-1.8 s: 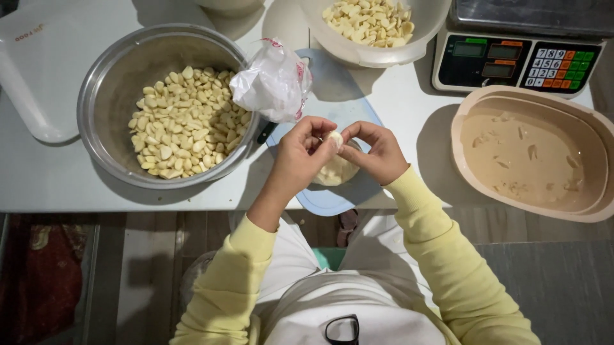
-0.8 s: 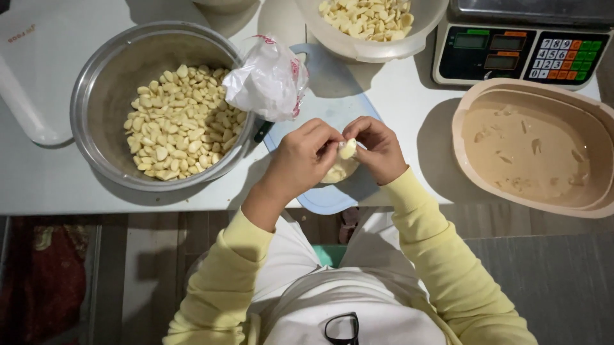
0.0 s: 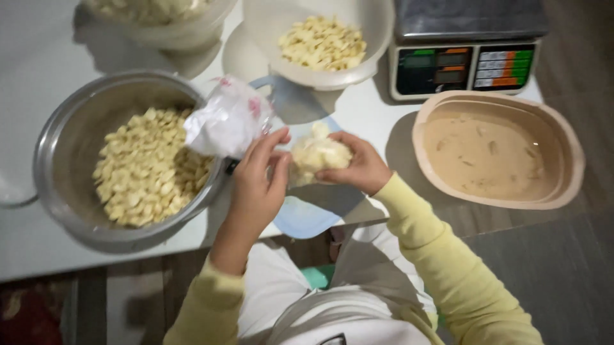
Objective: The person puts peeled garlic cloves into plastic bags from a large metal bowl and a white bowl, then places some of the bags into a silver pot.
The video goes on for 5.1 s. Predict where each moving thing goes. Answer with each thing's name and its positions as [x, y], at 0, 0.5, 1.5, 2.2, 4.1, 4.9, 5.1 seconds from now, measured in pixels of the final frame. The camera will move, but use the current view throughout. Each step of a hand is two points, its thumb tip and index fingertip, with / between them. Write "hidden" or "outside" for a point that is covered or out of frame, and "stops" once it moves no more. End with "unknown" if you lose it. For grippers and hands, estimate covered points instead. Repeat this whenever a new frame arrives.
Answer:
knotted bag of garlic: [319, 155] outside [383, 82] stops
plastic bag pack with red print: [228, 120] [228, 120] [226, 131] [229, 139] [201, 44] [203, 105] [203, 105]
clear plastic bag: hidden hidden hidden [215, 138] hidden [169, 225] [208, 207]
left hand: [282, 156]/[286, 131] [235, 208]/[241, 182] [218, 141]/[207, 143] [198, 135]/[203, 132] unknown
right hand: [316, 179]/[322, 142] outside [249, 156]/[230, 140] [233, 159]/[230, 114] [210, 93]/[218, 77] [260, 215]/[261, 194] [293, 191]/[294, 186]

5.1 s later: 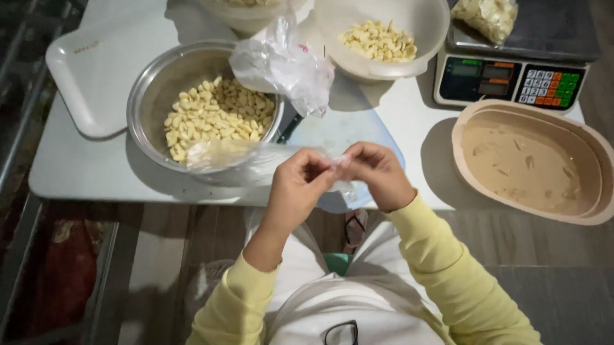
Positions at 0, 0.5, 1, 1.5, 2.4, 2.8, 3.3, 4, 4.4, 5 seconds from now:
clear plastic bag: [264, 163] [283, 164] [282, 152] [289, 149] [288, 153] [277, 168] [382, 122] [351, 142] [338, 141] [332, 154]
left hand: [338, 170]/[328, 167] [341, 159]/[333, 161] [340, 158]/[334, 155] [329, 155]/[328, 151] [350, 172]/[340, 169] [326, 155]/[328, 152] [313, 179]/[314, 165] [270, 159]/[282, 155] [274, 164]/[264, 170] [334, 187]/[319, 187]
right hand: [339, 163]/[340, 159] [338, 170]/[348, 141] [342, 158]/[352, 142] [354, 146]/[359, 135] [356, 153]/[361, 150] [337, 175]/[341, 156] [427, 101]/[427, 123] [427, 119]/[422, 119] [464, 121]/[445, 116] [332, 175]/[343, 165]

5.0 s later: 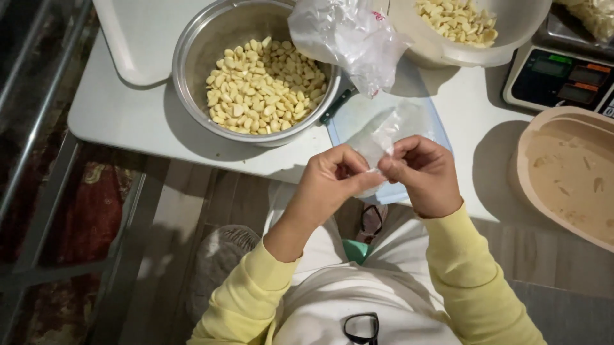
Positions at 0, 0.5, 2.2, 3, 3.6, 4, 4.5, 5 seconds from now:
plastic bag pack with red print: [347, 36] [347, 36] hidden [194, 13] stops
clear plastic bag: [384, 142] [351, 152] [232, 195] [219, 148] [235, 145] [255, 163] [303, 165] [287, 139]
large metal bowl of garlic: [256, 69] [256, 69] [256, 69] [268, 78] [271, 77] [316, 87] [369, 109] [369, 122]
left hand: [381, 178]/[364, 175] [323, 144]/[317, 144] [184, 202]/[186, 189] [188, 146]/[176, 122] [222, 141]/[194, 120] [258, 163]/[221, 132] [303, 163]/[281, 135] [283, 141]/[269, 104]
right hand: [378, 164]/[392, 155] [390, 158]/[369, 145] unknown

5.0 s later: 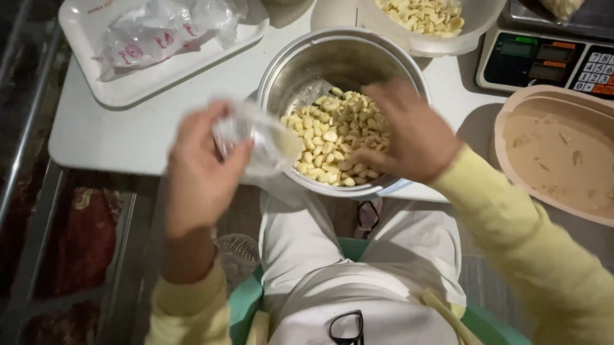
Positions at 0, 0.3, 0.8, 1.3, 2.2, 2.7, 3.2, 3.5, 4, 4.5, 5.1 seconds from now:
clear plastic bag: [257, 141] [346, 30] [341, 66] [329, 67] [327, 74] [321, 66] [325, 69] [325, 69] [320, 68] [323, 73] [327, 69]
handful of peeled garlic cloves: hidden hidden [342, 127] [353, 100] [335, 128] [326, 141] [360, 84] [345, 71] hidden hidden [341, 136]
left hand: [253, 143]/[235, 109] [315, 23]/outside [326, 76]/[322, 32] [325, 99]/[340, 55] [323, 85]/[317, 32] [315, 82]/[310, 30] [318, 92]/[323, 37] [320, 93]/[329, 34] [315, 75]/[305, 16] [314, 75]/[308, 17] [316, 76]/[312, 19]
right hand: [356, 152]/[365, 84] [325, 166]/[318, 108] [340, 140]/[344, 125] [338, 89]/[337, 77] [341, 110]/[339, 112] [312, 161]/[307, 123] [342, 94]/[340, 81] [330, 36]/[343, 47] [336, 97]/[335, 106] [333, 179]/[317, 122] [335, 167]/[321, 123]

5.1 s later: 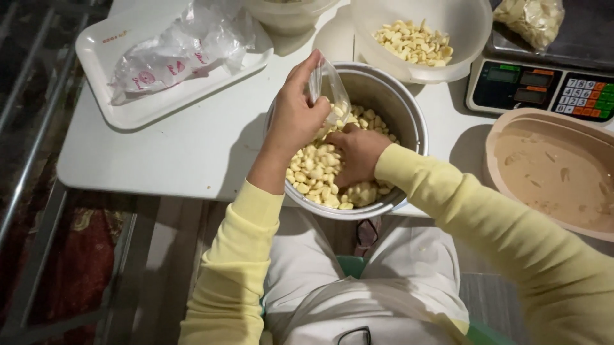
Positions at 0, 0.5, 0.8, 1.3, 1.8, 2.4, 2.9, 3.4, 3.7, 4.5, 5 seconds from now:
clear plastic bag: [331, 94] [331, 92] [334, 92] [339, 98] [336, 80] [342, 87] [341, 106] [328, 106] [331, 96] [334, 100] [334, 100]
handful of peeled garlic cloves: [343, 155] [364, 112] [350, 99] hidden hidden [319, 161] [369, 120] [335, 93] hidden hidden [342, 163]
left hand: [322, 100]/[317, 50] [325, 105]/[330, 53] [327, 108]/[334, 54] [337, 94]/[328, 40] [337, 75]/[338, 12] [336, 83]/[339, 30] [329, 118]/[358, 68] [325, 116]/[327, 59] [320, 94]/[319, 36] [323, 94]/[321, 42] [322, 95]/[322, 43]
right hand: [338, 185]/[324, 143] [346, 121]/[340, 112] [334, 76]/[342, 80] [367, 103]/[362, 104] [313, 195]/[279, 160] [328, 178]/[301, 154] [353, 109]/[352, 96] [338, 70]/[329, 77] [348, 121]/[346, 125] [351, 198]/[329, 152] [343, 183]/[330, 158]

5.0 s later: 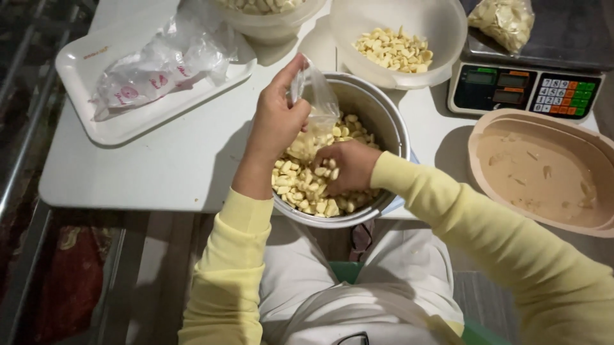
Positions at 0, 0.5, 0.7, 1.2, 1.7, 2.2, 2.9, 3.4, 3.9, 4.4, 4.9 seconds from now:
clear plastic bag: [315, 110] [318, 123] [316, 123] [315, 113] [309, 112] [317, 110] [323, 111] [329, 126] [332, 126] [327, 114] [332, 111]
handful of peeled garlic cloves: [328, 171] [347, 114] [340, 109] [324, 107] hidden hidden [350, 160] [350, 108] [347, 108] hidden hidden
left hand: [302, 106]/[300, 55] [313, 123]/[329, 68] [318, 124]/[323, 74] [308, 109]/[304, 56] [300, 108]/[296, 54] [307, 108]/[304, 55] [315, 112]/[322, 59] [322, 128]/[341, 72] [323, 120]/[336, 70] [317, 91]/[320, 37] [320, 93]/[318, 40]
right hand: [329, 191]/[315, 167] [327, 95]/[326, 89] [324, 77]/[320, 88] [329, 85]/[314, 84] [317, 209]/[288, 177] [319, 207]/[294, 170] [339, 172]/[329, 155] [347, 82]/[344, 97] [340, 65]/[332, 83] [358, 149]/[358, 134] [341, 201]/[338, 139]

